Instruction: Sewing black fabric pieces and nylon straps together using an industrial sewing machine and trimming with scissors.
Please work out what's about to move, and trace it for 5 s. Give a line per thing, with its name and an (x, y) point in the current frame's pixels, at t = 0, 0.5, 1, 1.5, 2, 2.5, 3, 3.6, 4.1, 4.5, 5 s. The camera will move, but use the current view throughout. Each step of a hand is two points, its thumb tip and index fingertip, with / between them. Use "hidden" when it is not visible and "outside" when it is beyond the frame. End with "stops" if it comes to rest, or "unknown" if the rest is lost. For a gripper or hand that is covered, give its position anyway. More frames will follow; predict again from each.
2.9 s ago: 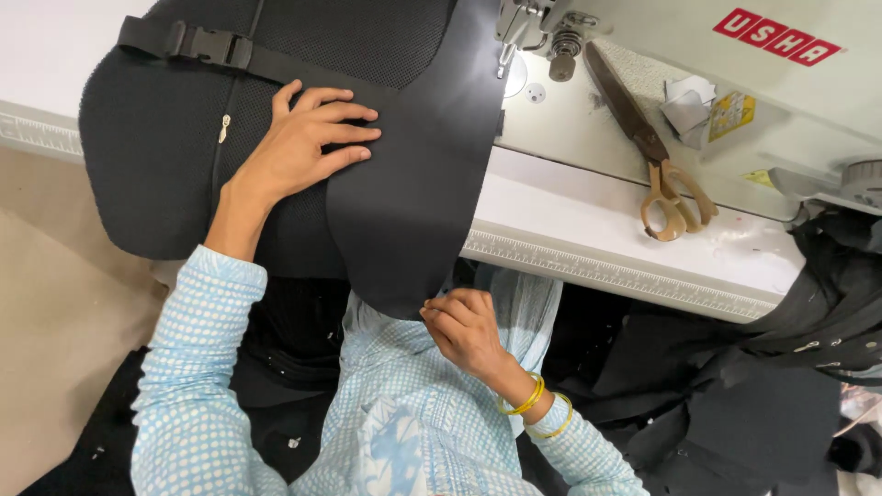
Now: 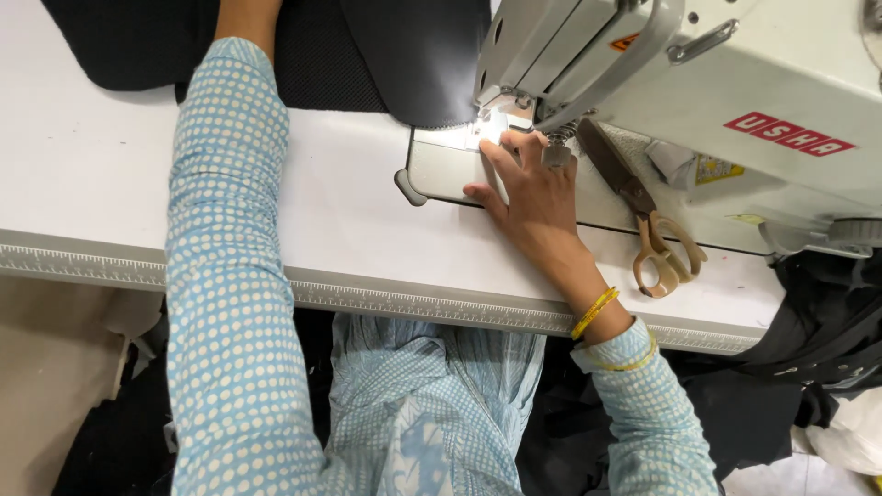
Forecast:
black fabric panel with buckle strap: hidden hidden (118, 117) (124, 118) (120, 123) (149, 187) (192, 175) (276, 212) (310, 260) (523, 421) outside
large brass-handled scissors: (642, 207) (636, 214) (618, 218) (495, 290) (453, 246) (592, 245) (690, 283) stops
right hand: (465, 189)/(487, 144) (638, 266)/(651, 237) (625, 273)/(633, 259) (583, 320)/(515, 349) (515, 249)/(474, 289) (588, 292)/(599, 284) (578, 249)/(591, 215) (419, 245)/(434, 182) (419, 384)/(435, 285) (613, 491)/(609, 453) outside

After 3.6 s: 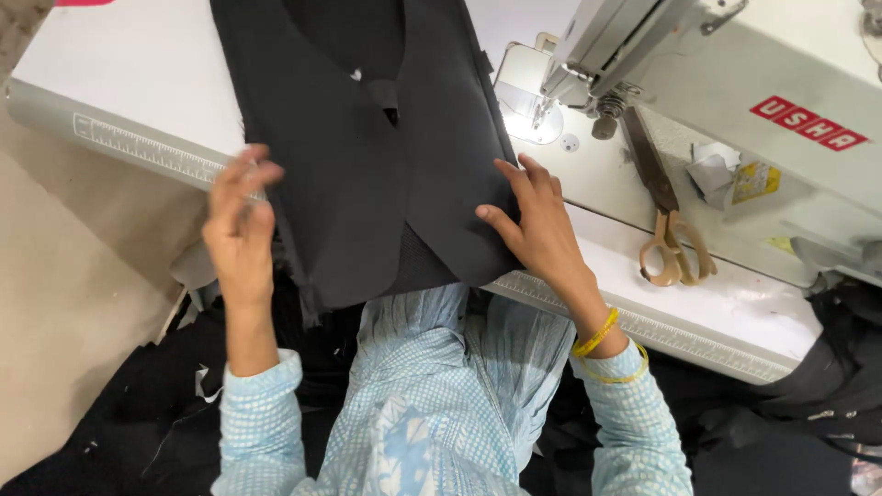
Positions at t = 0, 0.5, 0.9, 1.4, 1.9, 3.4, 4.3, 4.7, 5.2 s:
black fabric panel with buckle strap: (375, 152) (391, 197) (545, 419) outside hidden hidden hidden hidden hidden
plain black mesh fabric piece: (793, 492) (793, 492) (793, 492) (793, 492) (793, 492) outside outside outside outside
left hand: (299, 228)/(313, 200) (448, 335)/(451, 291) outside (546, 478)/(573, 461) (536, 466)/(560, 446) (532, 456)/(556, 434) (535, 452)/(554, 431) (581, 455)/(606, 440) outside
right hand: (480, 211)/(503, 160) (461, 319)/(490, 238) outside/(630, 476) outside outside (675, 489)/outside (689, 485)/outside outside outside

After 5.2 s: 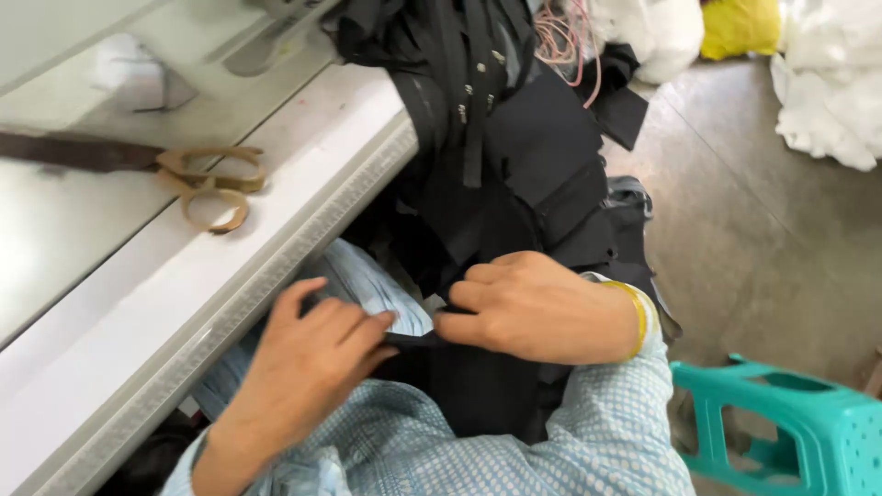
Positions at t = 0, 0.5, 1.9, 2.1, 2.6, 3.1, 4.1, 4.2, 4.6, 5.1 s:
large brass-handled scissors: (152, 160) (152, 160) (152, 160) (152, 160) (152, 160) (152, 160) (305, 277) (300, 302) (260, 339) (252, 349)
plain black mesh fabric piece: (411, 339) (165, 412) (94, 422) (82, 426) (60, 466) (89, 493) outside outside outside outside
left hand: (390, 357)/(400, 314) (72, 492)/outside (64, 397)/(93, 344) (94, 382)/(72, 342) outside (139, 423)/(121, 407) (97, 443)/(101, 410) (115, 432)/(116, 401) (153, 444)/(138, 403) (158, 439)/(155, 409)
right hand: (476, 338)/(463, 325) (428, 277)/(415, 269) (170, 290)/(160, 271) (164, 306)/(155, 287) (242, 295)/(229, 278) (178, 425)/(125, 410) (340, 348)/(351, 283) (337, 380)/(335, 293) (306, 406)/(291, 318) (298, 416)/(287, 328)

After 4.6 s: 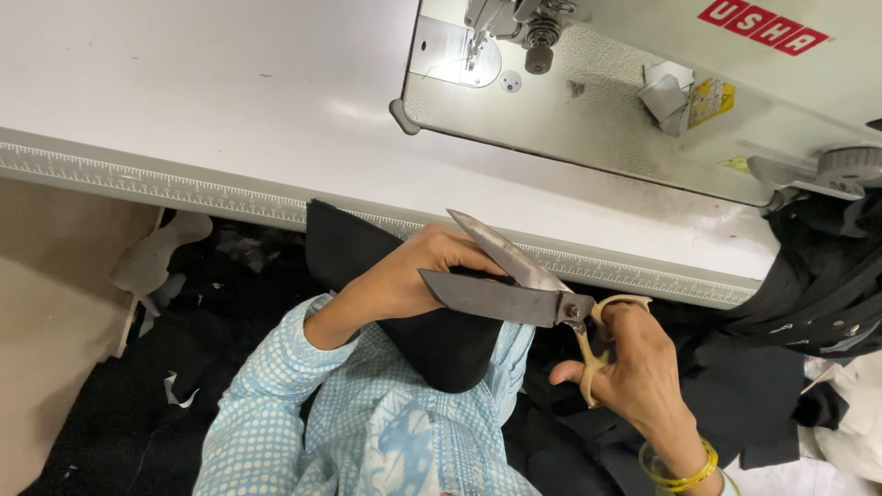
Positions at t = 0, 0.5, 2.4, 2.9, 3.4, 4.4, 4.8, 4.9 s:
large brass-handled scissors: (565, 307) (548, 304) (429, 155) (432, 157) (436, 174) (463, 200) (451, 206) (455, 202)
plain black mesh fabric piece: (420, 328) (416, 331) (204, 109) (233, 123) (229, 115) (335, 254) stops
left hand: (484, 299)/(507, 270) (483, 297)/(504, 282) (69, 39)/outside outside outside (397, 193)/(408, 170) (385, 193)/(390, 166) (382, 195)/(392, 175)
right hand: (550, 380)/(603, 323) (540, 380)/(584, 321) (451, 204)/(482, 183) (452, 206)/(485, 184) (457, 229)/(490, 201) (455, 278)/(508, 222) (451, 268)/(493, 231) (459, 262)/(494, 233)

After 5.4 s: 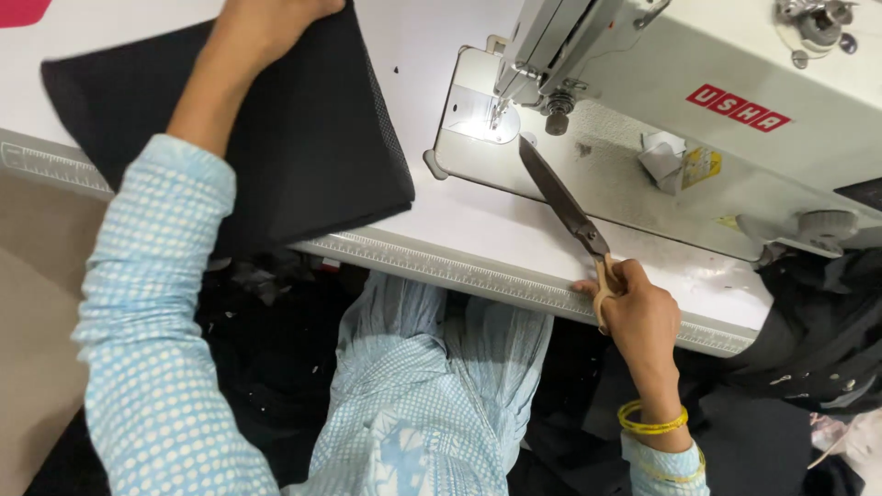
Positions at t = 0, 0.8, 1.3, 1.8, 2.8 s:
large brass-handled scissors: (590, 237) (664, 220) stops
plain black mesh fabric piece: (269, 138) (336, 114) (365, 129) (401, 146) (479, 159)
black zipper strap: hidden hidden (876, 407) (840, 394) (827, 360)
left hand: (333, 10)/outside (289, 184)/(286, 175) unknown
right hand: (576, 282)/(610, 276) (678, 288)/(706, 258) (862, 416)/(870, 418) (808, 416)/(815, 428) (850, 351)/(861, 342)

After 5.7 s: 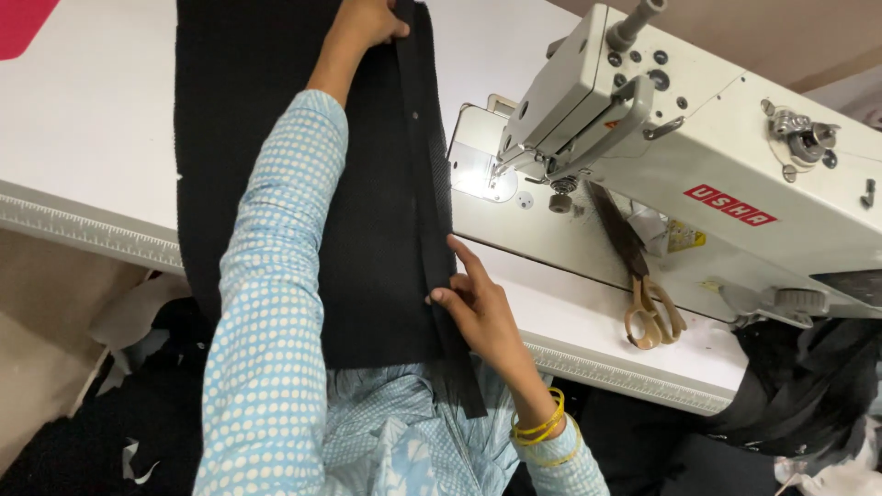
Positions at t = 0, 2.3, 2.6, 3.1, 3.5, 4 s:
plain black mesh fabric piece: (345, 186) (340, 186) (340, 187) (289, 181) (342, 230) (339, 231)
black zipper strap: (430, 207) (433, 205) (432, 206) (416, 231) (440, 314) (441, 315)
left hand: (404, 21)/(394, 19) (416, 30)/(408, 27) (421, 31)/(408, 30) (433, 108)/(435, 74) (470, 268)/(484, 229) (473, 270)/(485, 229)
right hand: (434, 295)/(453, 236) (449, 308)/(450, 271) (451, 308)/(453, 275) (511, 343)/(513, 311) (545, 284)/(545, 265) (499, 220)/(504, 216)

